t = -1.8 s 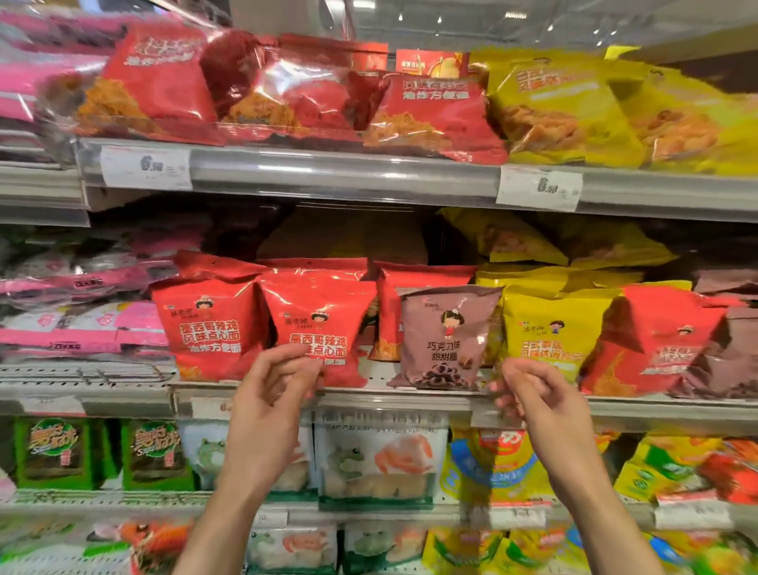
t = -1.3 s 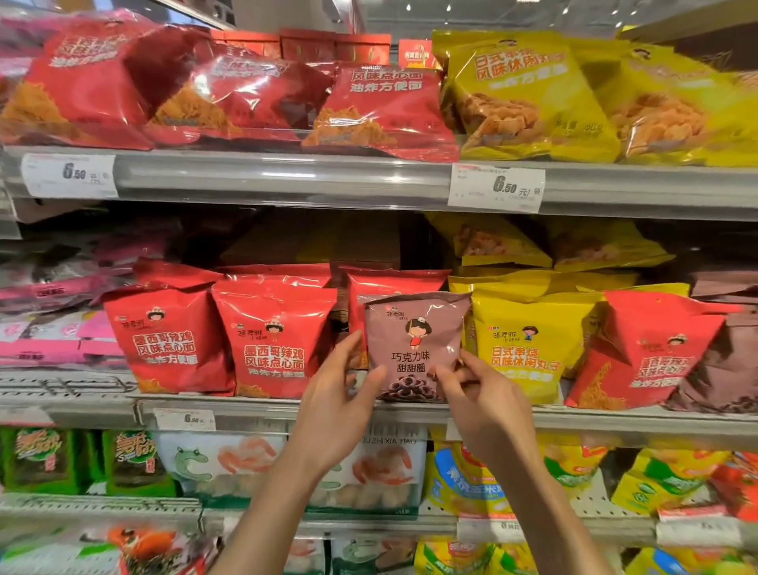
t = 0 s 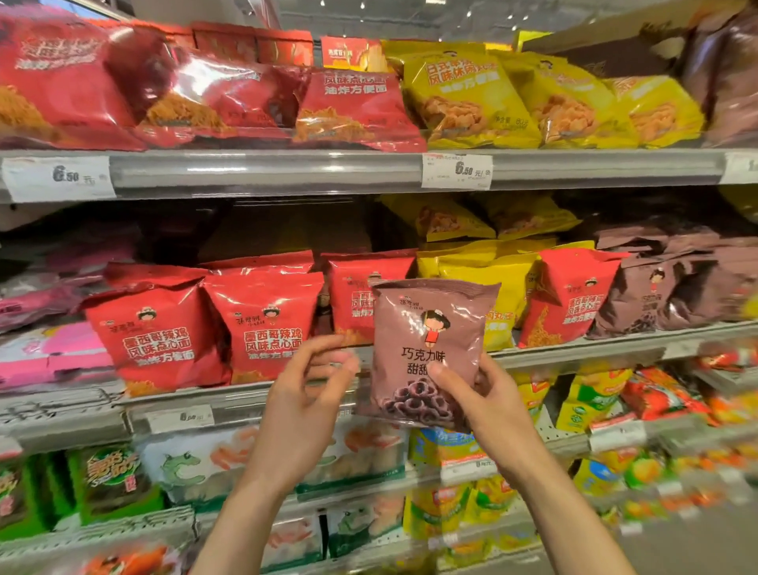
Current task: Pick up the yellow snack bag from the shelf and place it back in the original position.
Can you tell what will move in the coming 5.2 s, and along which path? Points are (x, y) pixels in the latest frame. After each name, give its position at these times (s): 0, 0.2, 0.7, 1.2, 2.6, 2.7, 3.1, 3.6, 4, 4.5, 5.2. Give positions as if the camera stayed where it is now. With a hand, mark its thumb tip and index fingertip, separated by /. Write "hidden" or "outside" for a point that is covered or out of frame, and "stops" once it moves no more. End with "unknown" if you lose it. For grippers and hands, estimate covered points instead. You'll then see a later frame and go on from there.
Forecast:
brown chocolate snack bag: (429, 353) (460, 396) (636, 436) outside outside outside outside outside outside outside outside
left hand: (351, 360)/(349, 339) (331, 381)/(328, 368) (485, 411)/(481, 398) (683, 391)/(681, 378) outside outside outside outside/(753, 269) outside outside outside
right hand: (432, 371)/(435, 351) (458, 416)/(464, 394) (650, 460)/(640, 438) outside outside outside outside outside outside outside outside

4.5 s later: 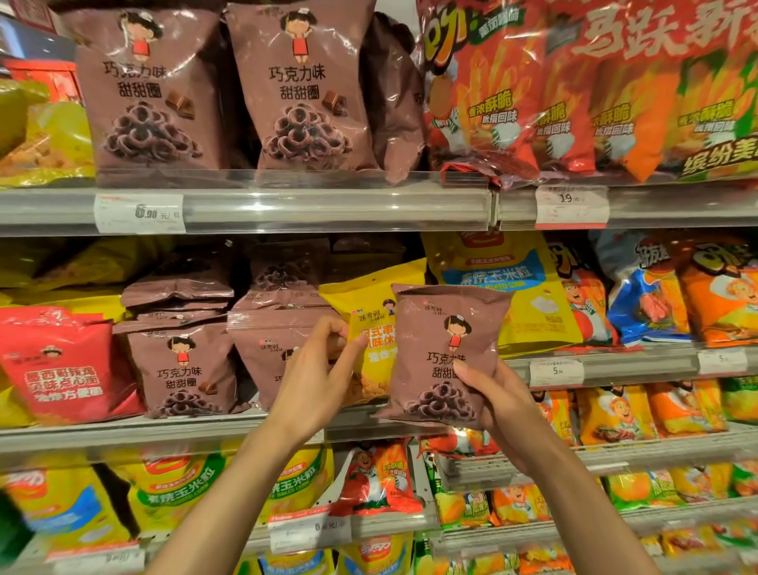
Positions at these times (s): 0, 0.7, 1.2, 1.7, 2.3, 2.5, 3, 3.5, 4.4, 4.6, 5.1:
brown chocolate snack bag: (448, 353) (455, 356) (487, 373) (428, 360) (384, 345) stops
yellow noodle snack bag: (373, 332) (360, 339) (378, 370) (282, 373) (283, 348) (288, 345) (276, 372) (231, 422) outside outside outside
left hand: (365, 334)/(353, 344) (335, 336)/(325, 332) (349, 370)/(346, 353) (248, 377)/(249, 364) (253, 342)/(251, 333) (258, 335)/(256, 328) (246, 376)/(243, 365) (192, 436)/(191, 423) outside outside outside
right hand: (449, 368)/(449, 343) (461, 370)/(458, 347) (496, 390)/(486, 367) (431, 367)/(439, 344) (387, 348)/(391, 340) (382, 351)/(383, 343) (415, 373)/(429, 365) (386, 425)/(385, 424) (111, 453)/(113, 455) (107, 408)/(101, 408) (41, 377)/(102, 350)

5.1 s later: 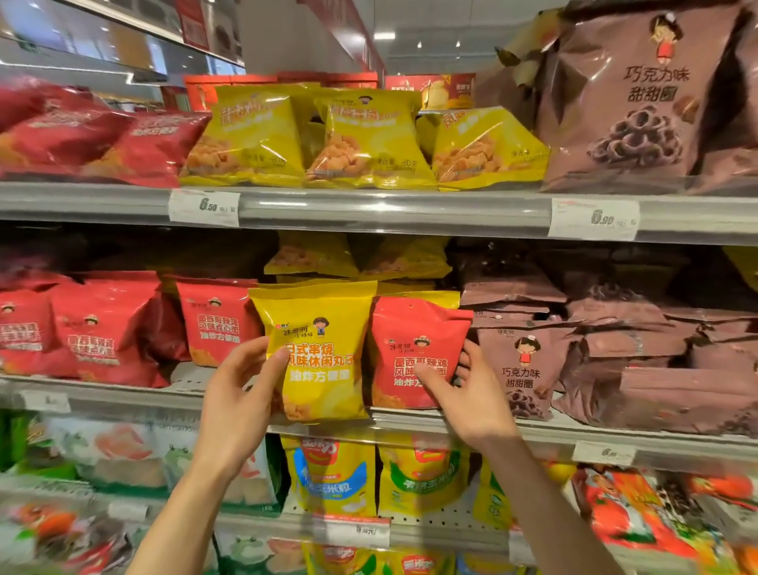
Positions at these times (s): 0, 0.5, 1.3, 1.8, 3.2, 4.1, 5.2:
yellow noodle snack bag: (317, 350) (298, 343) (403, 345) (416, 348) stops
red noodle snack bag: (417, 353) (410, 348) (515, 381) (510, 385) (440, 421) (211, 395) (190, 331)
left hand: (283, 352)/(285, 340) (265, 340)/(272, 327) (377, 333)/(371, 320) (410, 360)/(393, 337) (291, 423)/(287, 409) (71, 378)/(70, 363) (118, 349)/(123, 326)
right hand: (414, 364)/(440, 343) (412, 349)/(435, 336) (519, 376)/(523, 365) (510, 378)/(516, 366) (438, 425)/(441, 409) (194, 393)/(219, 385) (176, 369)/(216, 344)

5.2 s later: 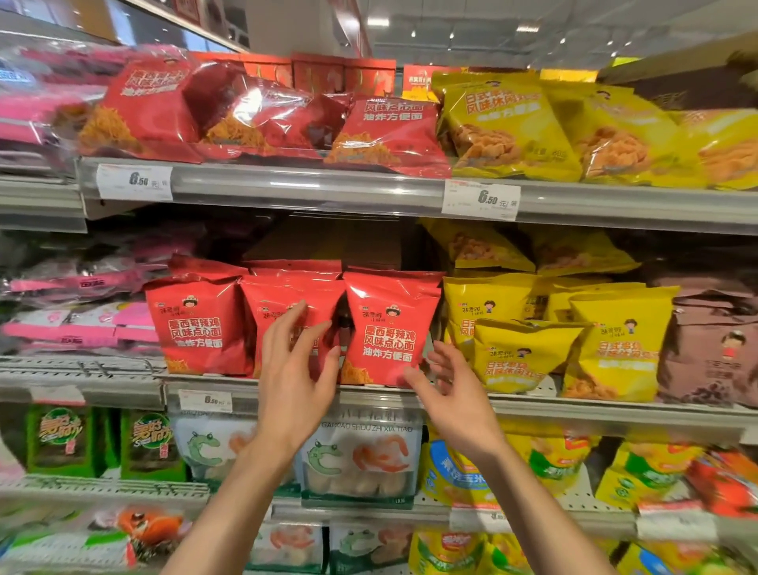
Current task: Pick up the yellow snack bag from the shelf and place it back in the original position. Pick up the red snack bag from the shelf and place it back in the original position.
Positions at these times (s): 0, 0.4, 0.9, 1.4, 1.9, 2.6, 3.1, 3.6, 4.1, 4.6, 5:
yellow noodle snack bag: (521, 356) (520, 353) (494, 329) (488, 332) stops
yellow corn pouch with blue band: (456, 472) (456, 472) (456, 472) (456, 472) (456, 472) (456, 472) (456, 472) (456, 472) (465, 456) (471, 459) (470, 462)
left hand: (333, 348)/(328, 324) (397, 351)/(390, 322) (397, 350)/(388, 317) (401, 352)/(390, 315) (385, 347)/(377, 320) (370, 493)/(365, 479) (487, 505)/(484, 491) (498, 483)/(492, 473) (467, 457)/(437, 431) (467, 435)/(455, 424) (477, 440)/(454, 437)
right hand: (403, 368)/(426, 341) (492, 384)/(554, 354) (459, 353)/(527, 311) (469, 347)/(521, 313) (501, 368)/(535, 336) (547, 526)/(536, 524) (649, 511)/(642, 515) (615, 482)/(613, 493) (543, 464)/(539, 458) (523, 453)/(528, 463) (518, 443)/(513, 445)

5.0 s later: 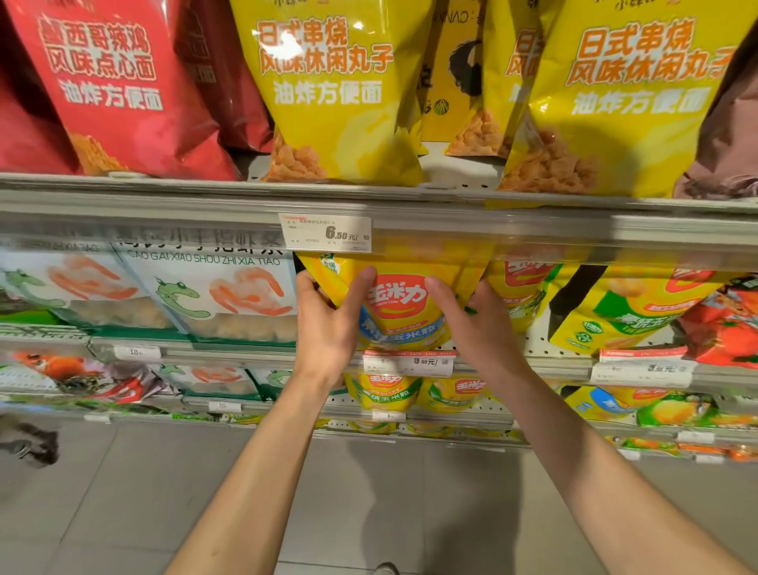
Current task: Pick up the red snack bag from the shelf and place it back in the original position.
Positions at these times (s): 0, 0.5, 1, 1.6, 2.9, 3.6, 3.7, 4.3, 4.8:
yellow corn pouch with blue band: (394, 302) (397, 311) (403, 321) (474, 350) (654, 375) (580, 357) (574, 355) (563, 355) (563, 359)
yellow corn pouch with green band: hidden hidden hidden hidden hidden (687, 308) (690, 310) (690, 314) (712, 329)
left hand: (367, 272)/(340, 269) (362, 307)/(355, 300) (359, 318)/(343, 299) (453, 366)/(430, 318) (747, 392)/(678, 359) (635, 366)/(597, 344) (626, 364)/(586, 342) (619, 365)/(569, 339) (619, 371)/(572, 345)
right hand: (429, 276)/(432, 279) (429, 313)/(430, 296) (447, 311)/(436, 315) (576, 322)/(556, 327) outside (699, 305)/(714, 272) (702, 304)/(698, 285) (696, 309)/(685, 292) (722, 328)/(722, 312)

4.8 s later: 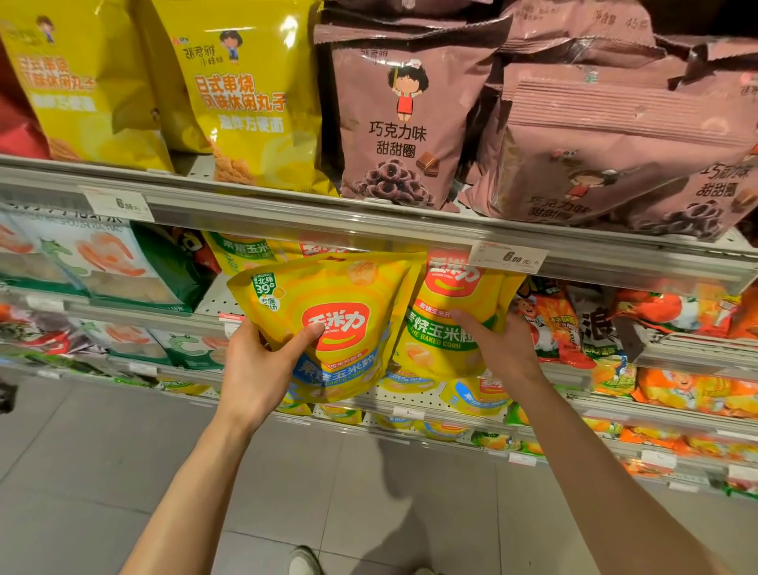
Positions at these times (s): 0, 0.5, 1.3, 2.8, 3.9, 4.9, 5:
yellow corn pouch with blue band: (332, 327) (322, 351) (411, 338) (456, 307) (438, 292) hidden hidden
yellow corn pouch with green band: (452, 314) (454, 357) (611, 357) (590, 361) (557, 344) (325, 317) (274, 308)
left hand: (316, 325)/(296, 306) (303, 348)/(284, 324) (397, 331)/(375, 317) (452, 291)/(418, 316) (421, 286)/(388, 268) (267, 351)/(255, 311) (210, 340)/(204, 304)
right hand: (457, 313)/(464, 301) (461, 374)/(471, 355) (614, 393)/(624, 370) (578, 399)/(601, 372) (551, 384)/(561, 358) (328, 365)/(350, 327) (270, 359)/(299, 323)

